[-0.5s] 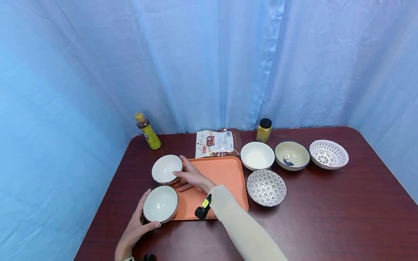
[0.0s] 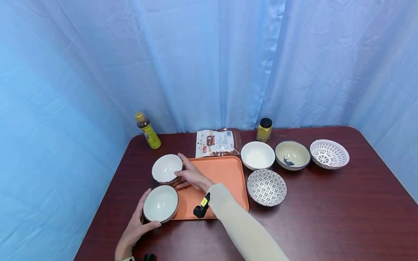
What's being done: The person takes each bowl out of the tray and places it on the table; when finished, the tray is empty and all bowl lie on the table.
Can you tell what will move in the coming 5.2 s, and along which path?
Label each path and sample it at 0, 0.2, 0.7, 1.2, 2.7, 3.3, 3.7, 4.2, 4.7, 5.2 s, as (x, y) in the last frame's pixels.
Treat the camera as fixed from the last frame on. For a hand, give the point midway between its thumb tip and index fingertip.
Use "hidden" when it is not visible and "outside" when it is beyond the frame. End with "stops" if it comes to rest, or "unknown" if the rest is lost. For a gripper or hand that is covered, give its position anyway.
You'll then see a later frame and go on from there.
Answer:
white bowl with scalloped, dark-speckled rim: (167, 169) (168, 169) (175, 166) (183, 165) (226, 172) (248, 171) (263, 171) (288, 167) (308, 173) (312, 182)
right hand: (180, 162) (180, 161) (189, 159) (197, 158) (241, 165) (262, 164) (276, 164) (303, 164) (325, 170) (329, 181)

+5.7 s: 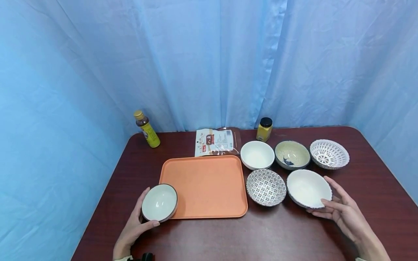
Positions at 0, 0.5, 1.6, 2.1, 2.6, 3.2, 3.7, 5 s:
right hand: (326, 186) (325, 186) (345, 181) (329, 168) (261, 168) (208, 182) (187, 190) (175, 189)

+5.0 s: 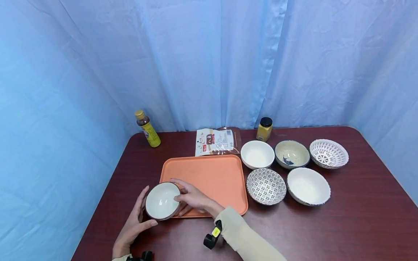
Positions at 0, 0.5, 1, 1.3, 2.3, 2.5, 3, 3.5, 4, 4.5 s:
pale bowl with smooth dark rim: (163, 201) (178, 195) (190, 190) (203, 188) (251, 175) (260, 173) (290, 172) (320, 173) (347, 177) hidden
left hand: (158, 199) (160, 198) (166, 199) (169, 200) unknown
right hand: (175, 188) (190, 183) (204, 178) (217, 175) (264, 165) (274, 165) (306, 165) (337, 170) (366, 175) unknown

